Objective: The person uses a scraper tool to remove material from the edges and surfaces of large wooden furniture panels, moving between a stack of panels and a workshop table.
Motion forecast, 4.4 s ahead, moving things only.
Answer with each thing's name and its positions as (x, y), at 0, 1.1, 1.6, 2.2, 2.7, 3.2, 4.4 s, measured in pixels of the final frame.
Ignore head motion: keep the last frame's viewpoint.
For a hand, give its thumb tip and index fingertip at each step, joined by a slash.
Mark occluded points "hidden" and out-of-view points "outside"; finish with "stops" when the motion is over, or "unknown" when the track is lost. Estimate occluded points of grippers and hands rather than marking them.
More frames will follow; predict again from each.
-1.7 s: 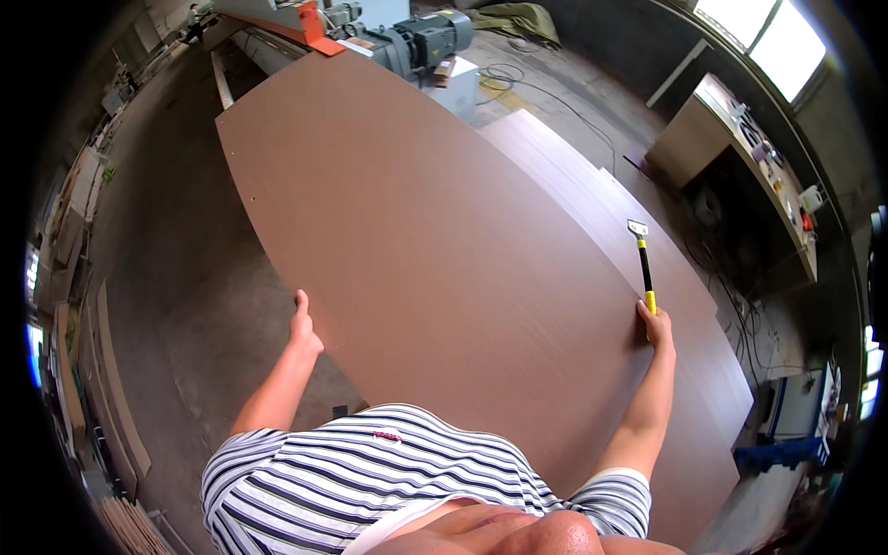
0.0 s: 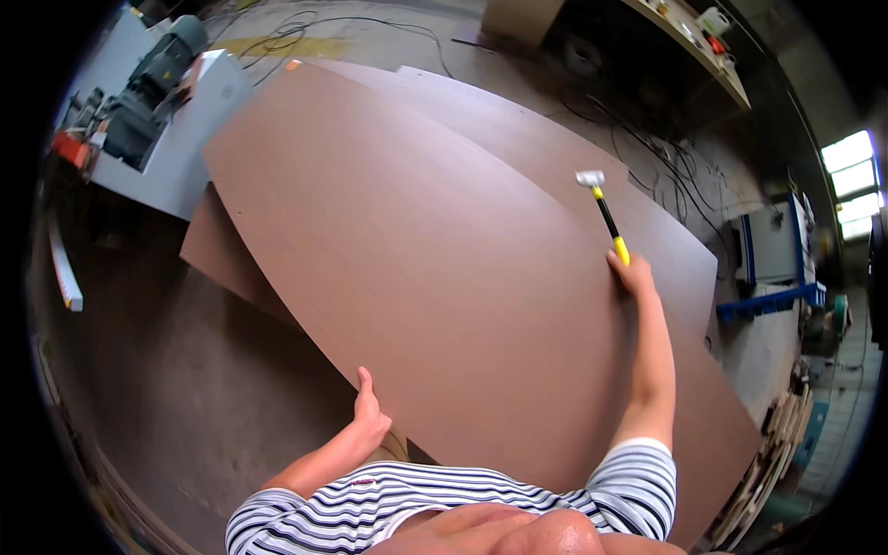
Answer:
scraper with yellow and black handle: (606, 216) (570, 300) (584, 280) (558, 401) (470, 345) (184, 406) (62, 268)
large brown wooden panel: (472, 298) (522, 224) (525, 215) (448, 101) stops
left hand: (366, 374)/(392, 375) (429, 254)/(426, 229) (447, 242)/(442, 217) (383, 472)/(373, 447) (346, 515)/(347, 502) (271, 541)/(265, 527) (174, 450)/(177, 444)
right hand: (613, 263)/(625, 275) (565, 334)/(585, 323) (582, 313)/(601, 304) (532, 418)/(532, 426) (476, 391)/(485, 389) (223, 437)/(218, 420) (67, 266)/(66, 258)

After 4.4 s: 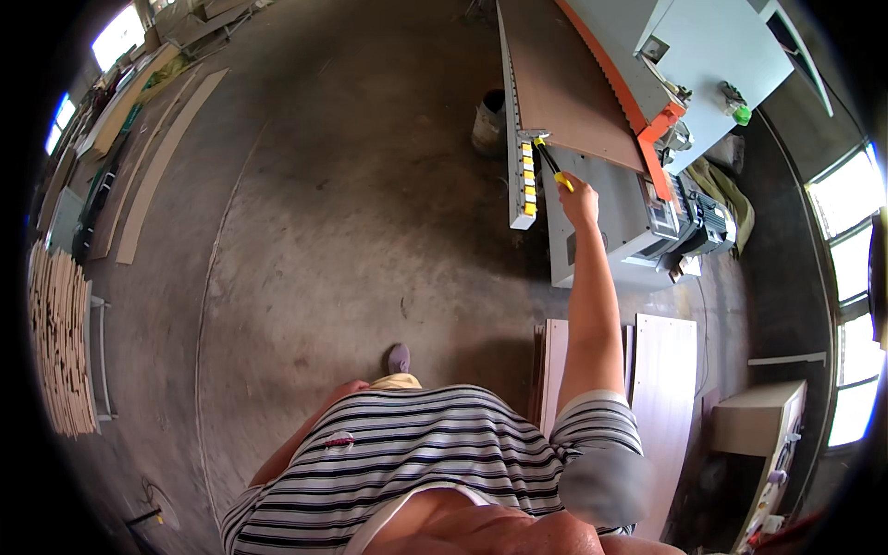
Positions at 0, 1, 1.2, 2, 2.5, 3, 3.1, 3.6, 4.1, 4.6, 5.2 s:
scraper with yellow and black handle: (549, 161) (550, 192) (550, 192) (547, 201) (546, 192) (546, 188) (544, 184) (539, 141) (526, 81) (547, 68) (706, 387)
large brown wooden panel with square white sticker: (562, 76) (562, 76) (562, 76) (586, 177) (601, 219) (615, 266) (614, 269) (608, 243) (576, 164) (597, 170) (633, 325)
left hand: (369, 398)/(369, 388) (377, 385)/(377, 376) (385, 379)/(385, 374) (547, 289)/(541, 304) (542, 318)/(543, 333) (537, 322)/(540, 337) (537, 320)/(539, 335) (537, 291)/(537, 303) (539, 261)/(540, 278) (534, 249)/(537, 270) (521, 277)/(524, 295)
right hand: (560, 184)/(564, 172) (568, 220)/(568, 206) (568, 218)/(569, 205) (565, 230)/(567, 218) (561, 220)/(563, 208) (559, 210)/(562, 198) (558, 207)/(560, 196) (554, 160)/(556, 150) (538, 92)/(538, 89) (568, 104)/(579, 107) (684, 403)/(687, 412)

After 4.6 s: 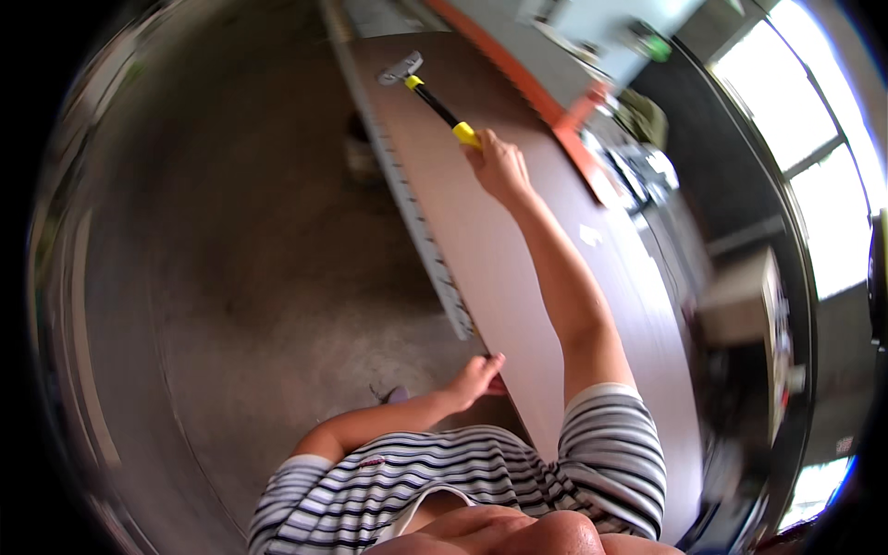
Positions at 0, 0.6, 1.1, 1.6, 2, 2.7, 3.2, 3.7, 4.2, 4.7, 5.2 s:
scraper with yellow and black handle: (431, 101) (696, 355) (696, 385) (697, 407) (696, 427) (681, 492) (692, 519) (686, 524) (697, 490) (651, 489) (652, 501)
large brown wooden panel with square white sticker: (569, 298) (581, 363) (581, 378) (583, 395) (572, 406) (577, 476) (609, 494) (616, 499) (614, 496) (633, 439) (622, 436)
left hand: (502, 354)/(511, 366) (500, 391)/(508, 395) (499, 393)/(505, 393) (510, 423)/(513, 411) (510, 438)/(515, 426) (528, 526)/(532, 512) (581, 521)/(582, 513) (588, 522)/(584, 520) (619, 513)/(614, 514) (616, 475)/(625, 463) (623, 453)/(636, 443)
right hand: (478, 147)/(492, 142) (680, 378)/(684, 380) (687, 404)/(683, 410) (684, 427)/(678, 434) (686, 446)/(680, 448) (668, 509)/(662, 510) (680, 533)/(675, 536) (675, 536)/(672, 541) (688, 503)/(686, 505) (639, 502)/(644, 505) (637, 508)/(647, 509)

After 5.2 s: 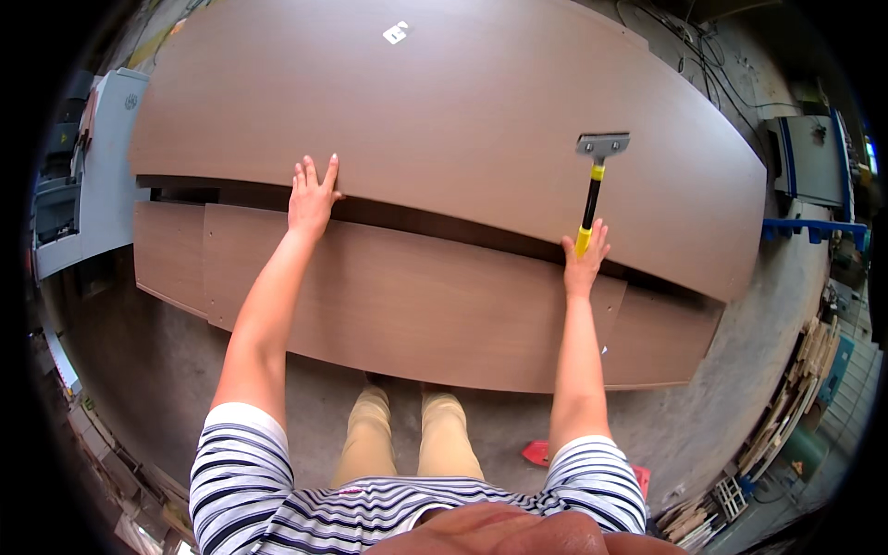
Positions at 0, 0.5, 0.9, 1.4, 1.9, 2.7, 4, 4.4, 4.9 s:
scraper with yellow and black handle: (592, 194) (594, 165) (569, 221) (448, 345) (271, 383) (92, 394) hidden hidden (53, 373)
large brown wooden panel with square white sticker: (451, 118) (453, 104) (360, 19) stops
left hand: (337, 191)/(334, 153) (358, 186)/(340, 152) (339, 317)/(334, 284) (363, 514)/(364, 499) (293, 531)/(295, 519) (215, 510)/(215, 501) (163, 469)/(164, 461) stops
right hand: (563, 236)/(599, 219) (574, 213)/(609, 195) (539, 271)/(554, 258) (468, 393)/(483, 391) (307, 416)/(331, 409) (110, 408)/(101, 393) unknown

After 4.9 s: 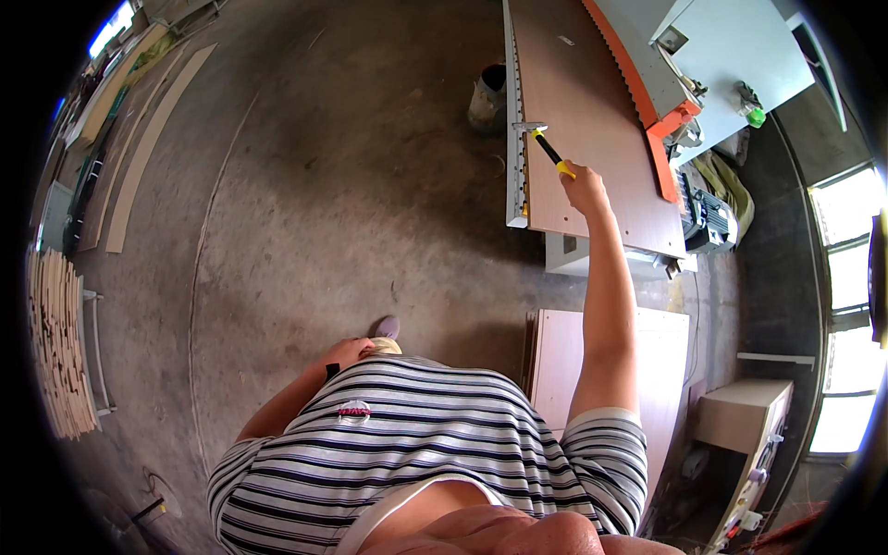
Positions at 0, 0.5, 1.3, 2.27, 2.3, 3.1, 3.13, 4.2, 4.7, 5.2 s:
scraper with yellow and black handle: (547, 148) (548, 147) (549, 172) (544, 163) (543, 163) (538, 110) (537, 107) (536, 47) (714, 340) (692, 365)
large brown wooden panel with slot and white label: (576, 104) (576, 104) (614, 213) (613, 256) (612, 260) (596, 202) (594, 198) (599, 119) (680, 325) (663, 336)
left hand: (373, 354)/(372, 347) (373, 337)/(372, 334) (536, 284)/(537, 301) (533, 289)/(529, 302) (533, 289)/(529, 303) (534, 276)/(533, 290) (533, 276)/(532, 289) (527, 281)/(524, 299) (514, 281)/(521, 299) (515, 269)/(520, 284)
right hand: (562, 175)/(564, 164) (561, 171)/(564, 161) (559, 202)/(563, 190) (555, 190)/(558, 181) (554, 189)/(557, 180) (550, 130)/(553, 124) (549, 126)/(552, 120) (540, 77)/(550, 82) (690, 351)/(692, 366) (675, 381)/(668, 392)

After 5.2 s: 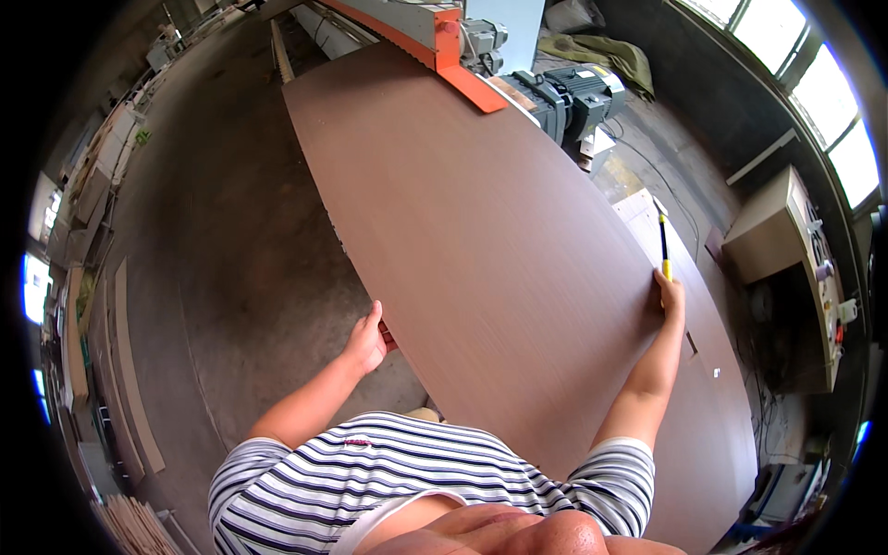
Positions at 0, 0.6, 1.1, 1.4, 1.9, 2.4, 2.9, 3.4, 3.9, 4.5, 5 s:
scraper with yellow and black handle: (663, 240) (685, 281) (715, 345) (713, 361) (707, 428) (729, 464) (729, 478) (730, 453) (729, 396) (691, 456) (694, 455)
large brown wooden panel with slot and white label: (506, 277) (536, 292) (575, 359) (576, 383) (578, 461) (632, 484) (643, 488) (648, 462) (684, 422) (695, 400) (685, 392)
left hand: (377, 300)/(398, 307) (413, 323)/(439, 329) (446, 368)/(470, 371) (454, 413)/(476, 414) (447, 483)/(458, 474) (537, 509)/(540, 500) (574, 486)/(571, 486) (588, 500)/(582, 507) (630, 434)/(626, 442) (647, 380)/(638, 380) (644, 386)/(638, 387)
right hand: (657, 269)/(659, 283) (702, 312)/(690, 324) (707, 388)/(692, 397) (691, 410)/(683, 419) (693, 455)/(689, 460) (711, 484)/(705, 490) (716, 499)/(715, 506) (716, 475)/(714, 485) (715, 423)/(718, 422) (676, 472)/(688, 472) (680, 471)/(690, 470)

